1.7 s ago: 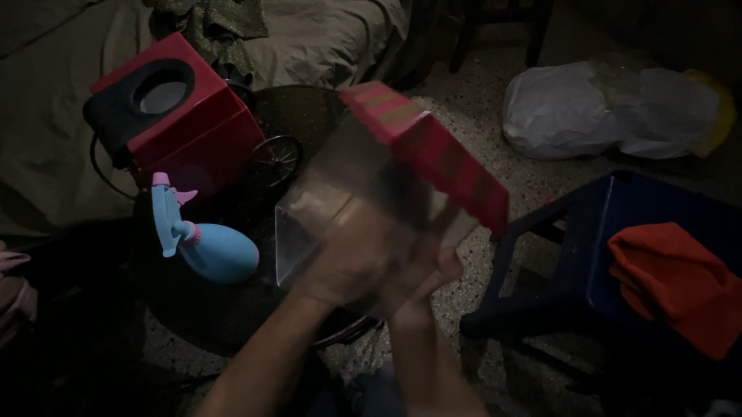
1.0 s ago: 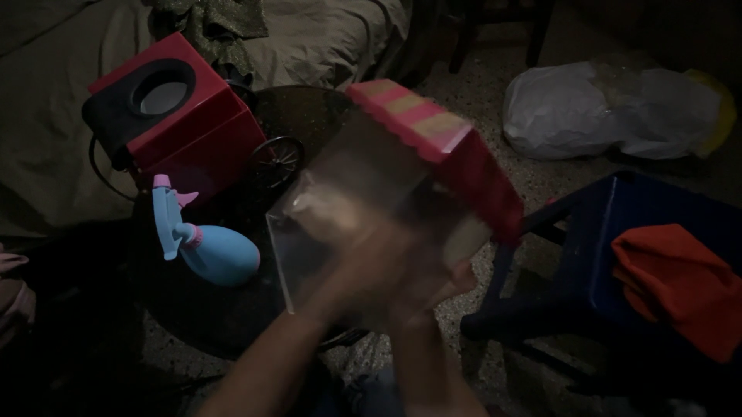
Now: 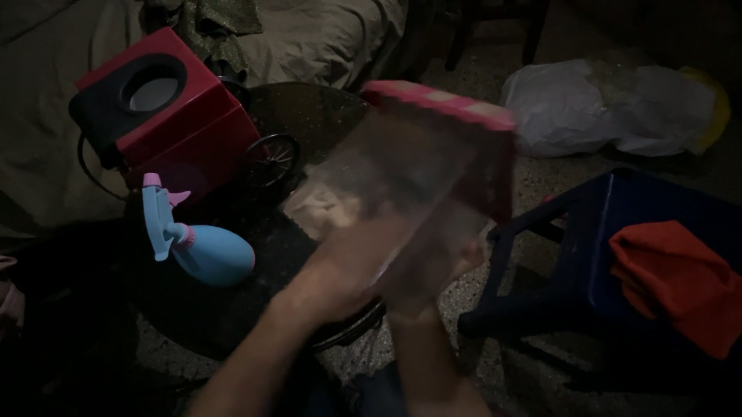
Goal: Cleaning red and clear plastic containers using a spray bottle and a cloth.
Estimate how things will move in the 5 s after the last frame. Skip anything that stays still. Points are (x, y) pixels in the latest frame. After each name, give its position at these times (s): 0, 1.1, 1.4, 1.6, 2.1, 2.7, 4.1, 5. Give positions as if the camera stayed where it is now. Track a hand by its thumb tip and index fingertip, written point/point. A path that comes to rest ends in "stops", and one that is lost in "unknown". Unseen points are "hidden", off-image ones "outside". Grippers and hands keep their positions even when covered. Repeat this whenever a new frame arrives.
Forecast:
clear popcorn maker cover with red striped roof: (412, 191) (428, 189) (392, 195) (400, 186) (388, 214) stops
left hand: (395, 269)/(417, 237) (398, 304)/(409, 286) (388, 253)/(401, 225) (400, 281)/(407, 243) (372, 252)/(389, 216) (360, 332)/(378, 307) (377, 253)/(380, 241) (352, 307)/(378, 300)
right hand: (467, 245)/(426, 195) (466, 246)/(427, 197) (466, 247)/(426, 199) (474, 248)/(433, 198) (454, 271)/(425, 227) (461, 320)/(430, 275) (457, 352)/(429, 305) (456, 315)/(433, 268)

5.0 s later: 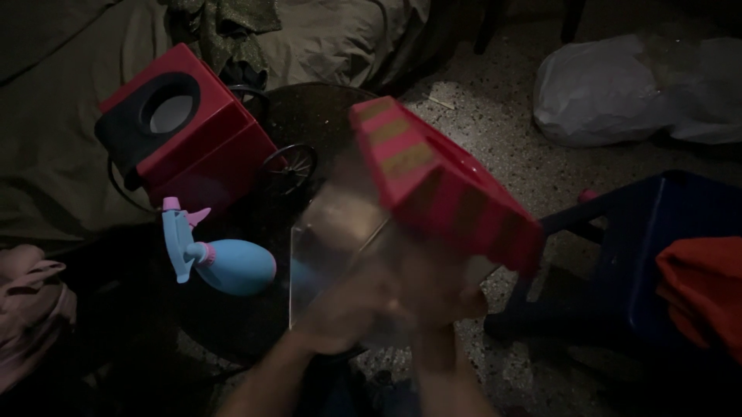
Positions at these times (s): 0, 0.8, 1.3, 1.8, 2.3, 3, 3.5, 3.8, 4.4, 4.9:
clear popcorn maker cover with red striped roof: (412, 220) (410, 189) (441, 201) (435, 199) (429, 198) (446, 205) (422, 209) (456, 190) (404, 203) (383, 194)
grey cleaning cloth: hidden hidden (443, 274) (423, 234) (444, 253) (443, 234) (420, 240) (424, 268) (340, 286) (334, 257)
left hand: (374, 319)/(401, 309) (406, 291)/(410, 274) (417, 313)/(435, 269) (425, 270)/(435, 244) (435, 288)/(443, 257) (416, 285)/(434, 250) (403, 264)/(412, 243) (392, 286)/(413, 269) (280, 269)/(326, 235) (304, 300)/(328, 243)
right hand: (486, 326)/(461, 273) (477, 258)/(458, 199) (491, 270)/(472, 191) (499, 280)/(451, 216) (496, 283)/(454, 227) (493, 306)/(463, 249) (502, 280)/(470, 203) (500, 272)/(472, 188) (448, 268)/(441, 183) (434, 256)/(445, 184)

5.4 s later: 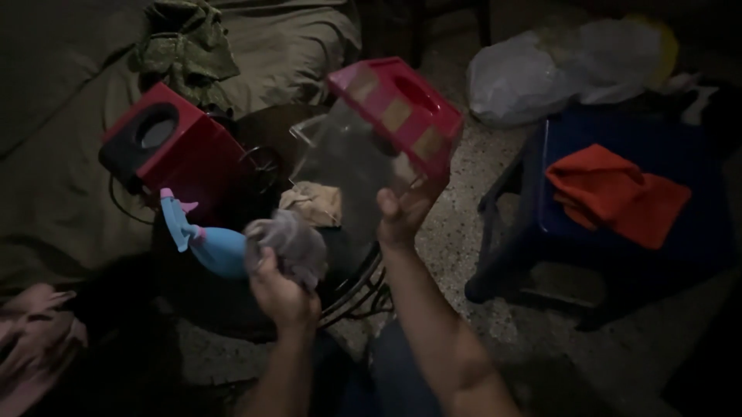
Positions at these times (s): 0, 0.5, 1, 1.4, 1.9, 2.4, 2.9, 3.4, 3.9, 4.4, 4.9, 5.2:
clear popcorn maker cover with red striped roof: (373, 139) (338, 168) (327, 175) (312, 192) (300, 192) (299, 186) (304, 182) (326, 165) (353, 137) (398, 119) (374, 137) (367, 153)
grey cleaning cloth: (290, 243) (290, 203) (296, 220) (278, 235) (281, 233) (308, 257) (306, 264) (273, 292) (342, 263) (360, 252) (378, 241) (334, 267)
crumpled beige rag: (312, 204) (312, 204) (312, 204) (312, 204) (312, 204) (312, 204) (312, 204) (312, 204) (312, 204) (309, 187) (299, 190) (299, 190)
left hand: (269, 246)/(261, 224) (315, 223)/(275, 189) (311, 238)/(297, 211) (292, 250)/(275, 220) (293, 243)/(278, 218) (303, 248)/(285, 223) (299, 257)/(296, 240) (266, 291)/(264, 273) (347, 279)/(353, 256) (385, 185)/(379, 175) (375, 252)/(389, 239) (341, 283)/(353, 265)
right hand: (380, 193)/(409, 160) (330, 230)/(397, 180) (314, 233)/(374, 183) (351, 236)/(373, 199) (308, 208)/(304, 180) (308, 212)/(304, 183) (296, 249)/(308, 183) (296, 206)/(337, 152) (314, 180)/(365, 127) (370, 166)/(416, 121) (350, 193)/(390, 136) (340, 203)/(380, 151)

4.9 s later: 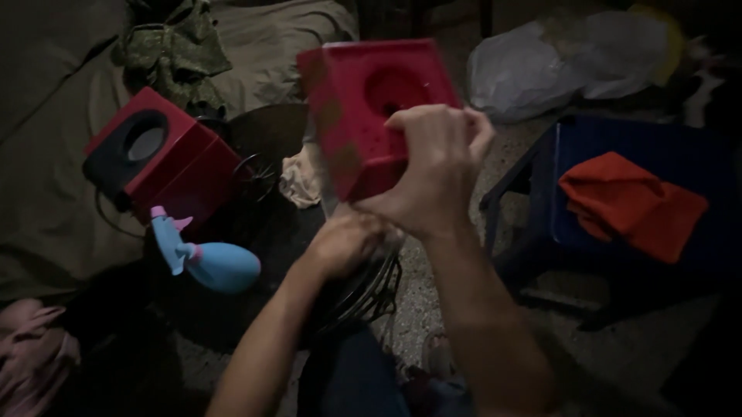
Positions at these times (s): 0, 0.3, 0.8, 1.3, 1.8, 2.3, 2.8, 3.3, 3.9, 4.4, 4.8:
clear popcorn maker cover with red striped roof: (377, 122) (369, 140) (341, 147) (330, 165) (361, 137) (353, 147) (311, 177) (304, 181) stops
grey cleaning cloth: (377, 232) (333, 259) (282, 249) (290, 276) (319, 219) (319, 219) (269, 241) (281, 232) (306, 249) (323, 273) (330, 282)
crumpled beige rag: (301, 176) (301, 176) (301, 176) (301, 176) (294, 169) (286, 155) (256, 156) stops
left hand: (374, 243)/(389, 229) (340, 276)/(353, 257) (263, 248)/(258, 233) (260, 267)/(263, 250) (318, 208)/(314, 199) (305, 192)/(306, 180) (258, 237)/(242, 229) (266, 224)/(257, 204) (282, 223)/(278, 212) (304, 249)/(298, 232) (312, 265)/(310, 247)
right hand: (352, 182)/(394, 121) (341, 193)/(383, 137) (325, 197)/(358, 136) (324, 232)/(344, 163) (331, 197)/(375, 131) (336, 207)/(370, 143) (306, 240)/(323, 175) (302, 262)/(306, 174) (287, 237)/(315, 176) stops

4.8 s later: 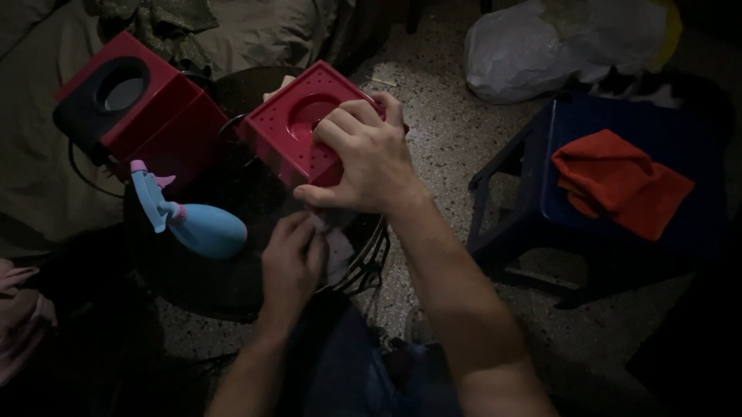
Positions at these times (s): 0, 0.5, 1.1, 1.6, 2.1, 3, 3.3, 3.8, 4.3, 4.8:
clear popcorn maker cover with red striped roof: (313, 137) (314, 139) (312, 135) (319, 130) (352, 124) (372, 101) (374, 101) (364, 117) (349, 138) (353, 133)
grey cleaning cloth: (332, 249) (330, 245) (295, 224) (301, 223) (269, 214) (300, 153) (299, 146) (303, 162) (326, 167) (334, 164)
left hand: (314, 231)/(313, 212) (312, 216)/(310, 202) (277, 209)/(272, 195) (281, 211)/(278, 196) (252, 212)/(245, 199) (340, 182)/(355, 157) (342, 182)/(359, 149) (334, 195)/(371, 161) (359, 196)/(382, 175) (359, 238)/(376, 167)
right hand: (294, 196)/(326, 139) (296, 195)/(328, 139) (297, 219)/(307, 136) (300, 178)/(338, 126) (400, 127)/(428, 72) (467, 97)/(426, 67) (464, 96)/(427, 68) (445, 88)/(416, 72) (419, 97)/(400, 78) (424, 99)/(408, 80)

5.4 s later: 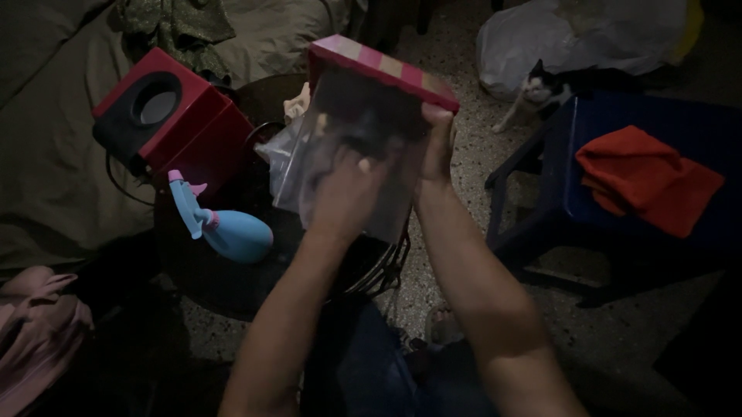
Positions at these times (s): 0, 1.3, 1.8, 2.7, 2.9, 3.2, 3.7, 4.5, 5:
clear popcorn maker cover with red striped roof: (359, 137) (384, 151) (388, 137) (357, 165) (307, 158) (320, 127) (358, 132) (358, 130) (362, 124)
grey cleaning cloth: (330, 174) (427, 204) (409, 206) (354, 211) (337, 205) (362, 166) (400, 187) (383, 181) (385, 209)
left hand: (371, 176)/(386, 161) (410, 199)/(419, 178) (398, 190)/(419, 164) (346, 228)/(339, 195) (353, 214)/(342, 186) (373, 181)/(366, 155) (390, 216)/(396, 182) (384, 201)/(395, 185) (376, 217)/(392, 203)
right hand: (430, 108)/(416, 87) (466, 169)/(461, 132) (452, 136)/(453, 89) (429, 154)/(422, 87) (397, 117)/(406, 75) (398, 118)/(383, 87) (419, 130)/(376, 114) (418, 139)/(382, 111) (422, 140)/(384, 98)

